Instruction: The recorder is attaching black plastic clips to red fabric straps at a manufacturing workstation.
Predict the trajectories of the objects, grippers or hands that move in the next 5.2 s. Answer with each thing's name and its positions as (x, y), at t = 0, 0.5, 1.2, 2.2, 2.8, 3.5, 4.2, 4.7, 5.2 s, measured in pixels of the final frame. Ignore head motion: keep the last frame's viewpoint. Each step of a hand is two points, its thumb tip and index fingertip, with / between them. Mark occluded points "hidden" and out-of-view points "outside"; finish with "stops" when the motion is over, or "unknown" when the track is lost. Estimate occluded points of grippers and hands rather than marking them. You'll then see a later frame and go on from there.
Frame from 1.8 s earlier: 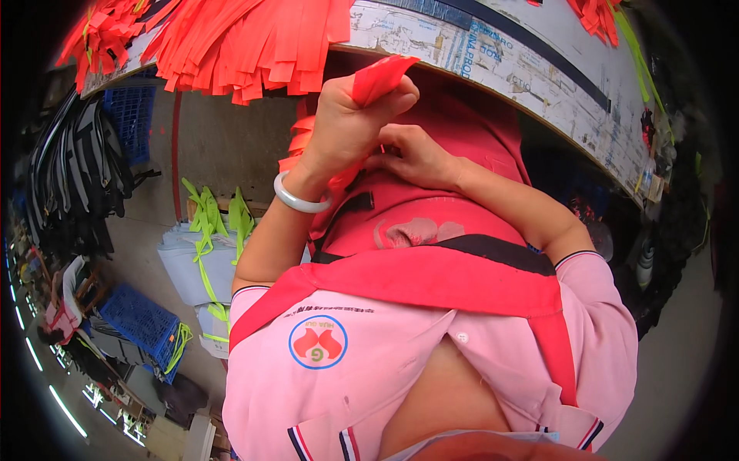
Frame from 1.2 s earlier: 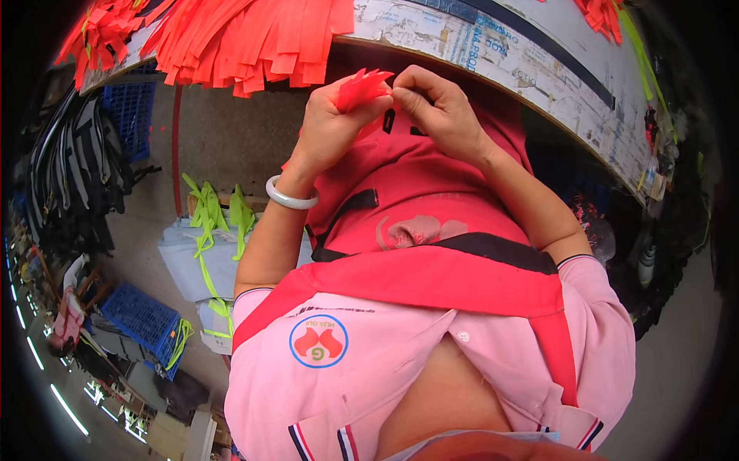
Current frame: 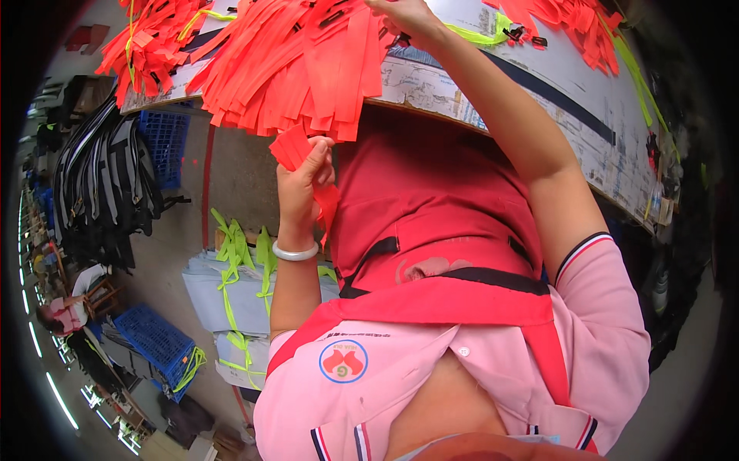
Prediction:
bundle of red fabric straps: (293, 150) (359, 145) (362, 142) (385, 147) (405, 173) (376, 156) (382, 160) (381, 160) (374, 155)
red fabric strap: hidden hidden (389, 142) (402, 170) (398, 176) (393, 184) (396, 179) stops
black plastic clip: hidden hidden hidden hidden (431, 169) (431, 134) (433, 151) (430, 148) (430, 168)
handful of black plastic clips: hidden hidden (431, 164) (447, 184) (441, 161) (446, 187) (442, 186) stops
left hand: (321, 144)/(327, 142) (386, 157)/(389, 150) (381, 135)/(381, 135) (410, 143)/(408, 147) (422, 186)/(425, 183) (400, 158)/(407, 156) (401, 159)/(404, 157) (403, 159)/(408, 157) (402, 155)/(409, 149)
right hand: outside/(368, 1) (373, 126)/(373, 127) (403, 131)/(401, 138) (412, 140)/(413, 153) (418, 124)/(414, 134) (422, 142)/(419, 146) (413, 157)/(408, 144) (411, 151)/(410, 155) (414, 146)/(406, 151)

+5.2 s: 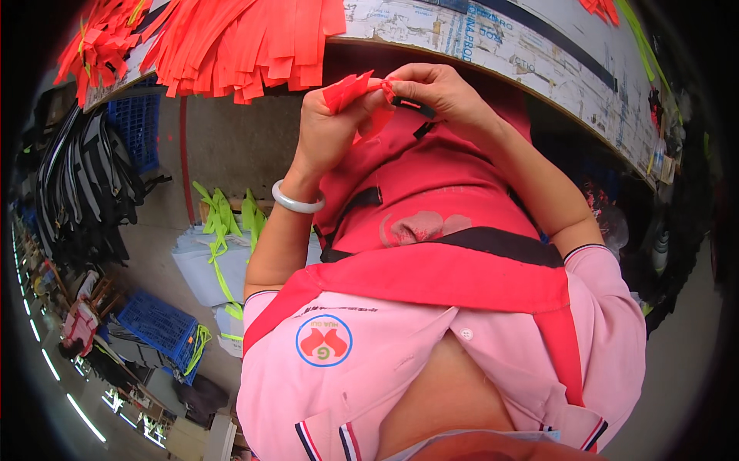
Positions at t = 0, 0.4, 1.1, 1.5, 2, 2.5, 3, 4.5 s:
bundle of red fabric straps: (344, 93) (331, 88) (342, 89) (358, 96) (361, 97) (363, 97) (368, 105) (399, 67)
red fabric strap: (376, 118) (373, 97) (379, 101) (384, 114) (390, 98) (392, 99) (393, 99) (421, 101)
black plastic clip: (412, 106) (397, 115) (403, 105) hidden hidden hidden (397, 133) (433, 76)
handful of black plastic clips: (424, 129) (433, 130) (420, 127) (421, 90) (425, 92) (427, 97) (428, 102) hidden
left hand: (377, 91)/(385, 84) (367, 90)/(378, 87) (375, 93)/(382, 87) (386, 101)/(390, 96) (388, 102)/(391, 100) (388, 103)/(393, 99) (392, 110)/(398, 108) (424, 56)/(428, 58)
right hand: (391, 82)/(383, 88) (395, 94)/(394, 96) (394, 85)/(393, 83) (387, 99)/(388, 85) (392, 103)/(393, 90) (393, 104)/(398, 94) (392, 105)/(397, 99) (425, 41)/(437, 47)

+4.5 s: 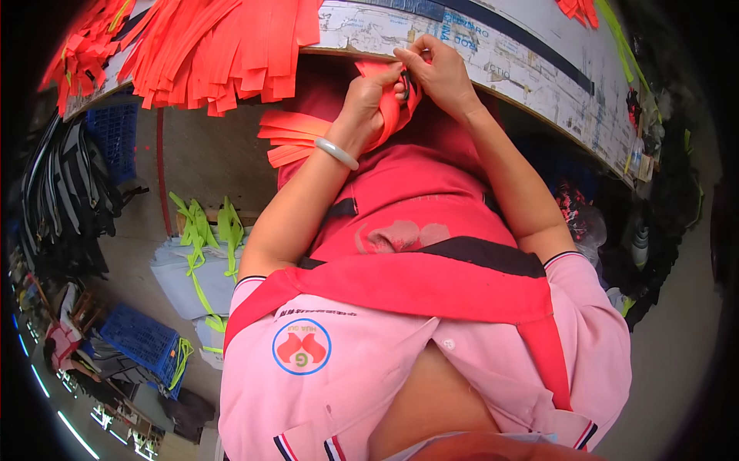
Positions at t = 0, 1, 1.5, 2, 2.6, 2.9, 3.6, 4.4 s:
bundle of red fabric straps: (372, 76) (293, 121) (294, 88) (323, 83) (299, 95) (298, 88) (358, 119) (335, 104)
red fabric strap: (394, 111) (248, 2) hidden hidden hidden hidden hidden hidden
red fabric strap: hidden hidden hidden hidden (339, 81) (334, 101) (340, 126) (347, 153)
black plastic clip: (405, 85) outside hidden hidden hidden hidden hidden hidden
handful of black plastic clips: hidden hidden hidden hidden (404, 104) (401, 119) (393, 149) hidden
left hand: (397, 64)/(401, 67) (335, 122)/(337, 122) (307, 67)/(322, 66) (334, 86)/(355, 89) (317, 87)/(324, 77) (319, 84)/(323, 73) (371, 103)/(366, 98) (364, 120)/(366, 119)
right hand: (398, 50)/(410, 56) outside (319, 163)/(332, 162) (347, 57)/(338, 58) (356, 55)/(359, 67) (361, 85)/(361, 92) (353, 111)/(354, 120) (364, 87)/(362, 104)

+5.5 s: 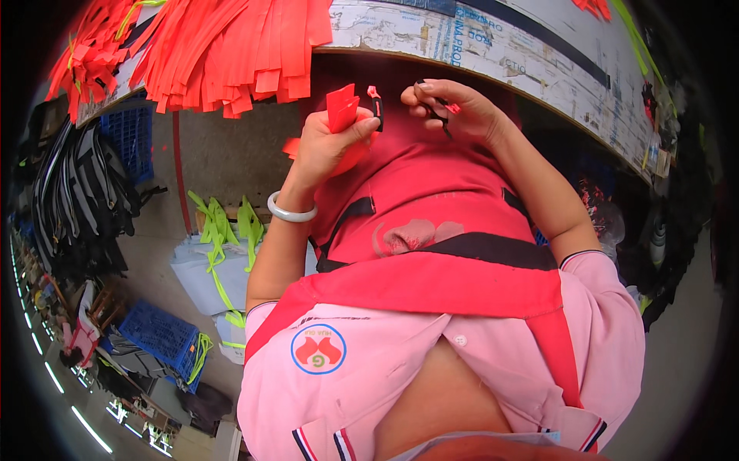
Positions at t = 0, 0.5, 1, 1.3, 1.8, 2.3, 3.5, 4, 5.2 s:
bundle of red fabric straps: (341, 109) (351, 112) (343, 109) (350, 111) (330, 99) (311, 97) (322, 103) (332, 105) (352, 122)
red fabric strap: (352, 157) (368, 148) (364, 135) (366, 133) (363, 131) (354, 132) (353, 156) (355, 150) (363, 149)
black plastic clip: (378, 112) (394, 108) (393, 133) (394, 143) (391, 127) (361, 143) (362, 161) (372, 144) (374, 157)
handful of black plastic clips: (433, 107) (426, 81) (413, 90) (406, 94) (409, 96) (414, 92) (408, 98) (412, 91) (405, 118)
left hand: (374, 120)/(374, 123) (382, 121)/(386, 120) (369, 112)/(377, 109) (375, 113)/(383, 111) (367, 104)/(370, 93) (352, 106)/(362, 99) (357, 117)/(365, 117) (363, 120)/(367, 121) (375, 128)/(379, 125)
right hand: (417, 95)/(412, 105) (397, 77)/(386, 84) (387, 95)/(380, 101) (383, 102)/(382, 108) (384, 108)/(384, 115) (381, 113)/(379, 111) (381, 125)/(386, 127) (378, 107)/(379, 106) (375, 123)/(379, 111)

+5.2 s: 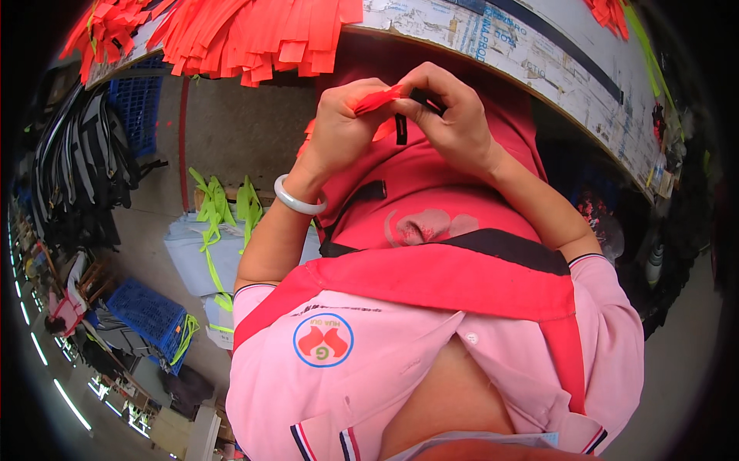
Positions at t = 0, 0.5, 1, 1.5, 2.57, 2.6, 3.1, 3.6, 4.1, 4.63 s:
bundle of red fabric straps: (373, 101) (373, 92) (352, 83) (340, 78) (291, 89) (291, 92) (339, 81) (350, 80) (320, 60) (357, 72)
red fabric strap: (388, 122) (399, 83) (386, 98) (383, 94) outside outside hidden hidden hidden hidden
red fabric strap: hidden hidden hidden hidden hidden hidden hidden (374, 62) (369, 84) (380, 77)
black plastic clip: (401, 128) (400, 119) (384, 121) (387, 113) outside outside hidden hidden hidden hidden
black plastic clip: hidden hidden hidden hidden hidden hidden (373, 74) (408, 46) (423, 65) (420, 65)
left hand: (396, 109)/(399, 107) (394, 92)/(396, 87) (386, 91)/(383, 89) (383, 84)/(380, 81) (322, 97)/(324, 90) (335, 95)/(339, 89) (374, 102)/(372, 99) (369, 79)/(387, 83) (353, 58)/(360, 56) (386, 83)/(386, 74)
right hand: (397, 104)/(402, 92) (396, 91)/(399, 82) (387, 103)/(394, 97) (393, 97)/(396, 93) outside unknown

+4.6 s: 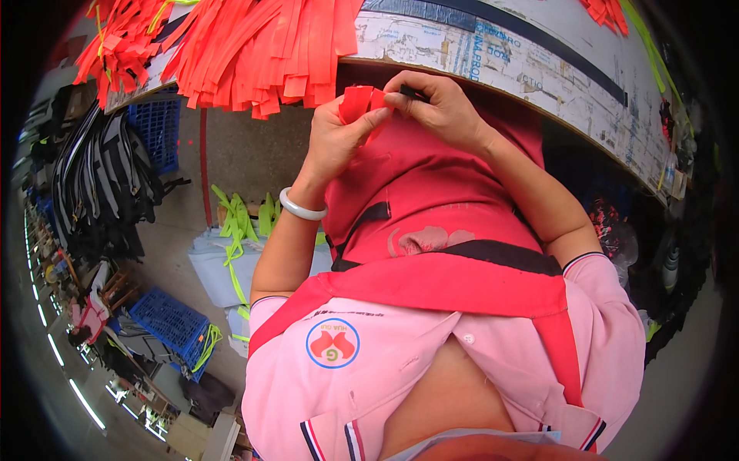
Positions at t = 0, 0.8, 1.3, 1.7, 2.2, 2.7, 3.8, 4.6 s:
bundle of red fabric straps: (356, 104) (347, 101) (372, 106) (342, 105) (366, 118) (359, 103) (361, 118) (358, 117)
red fabric strap: (378, 107) (375, 116) (390, 138) (369, 139) (388, 148) (381, 119) hidden hidden
black plastic clip: (413, 93) (405, 99) (410, 113) (381, 101) (402, 107) (391, 130) hidden hidden
left hand: (383, 112)/(384, 103) (370, 95)/(375, 98) (393, 110)/(393, 108) (371, 112)/(371, 106) (389, 124)/(391, 118) (380, 98)/(387, 92) (387, 116)/(391, 116) (382, 117)/(386, 112)
right hand: (391, 100)/(388, 98) (392, 107)/(393, 115) (403, 121)/(388, 99) (410, 97)/(400, 96) (409, 76)/(395, 81) (391, 111)/(386, 112) (400, 109)/(390, 101) (393, 114)/(386, 106)

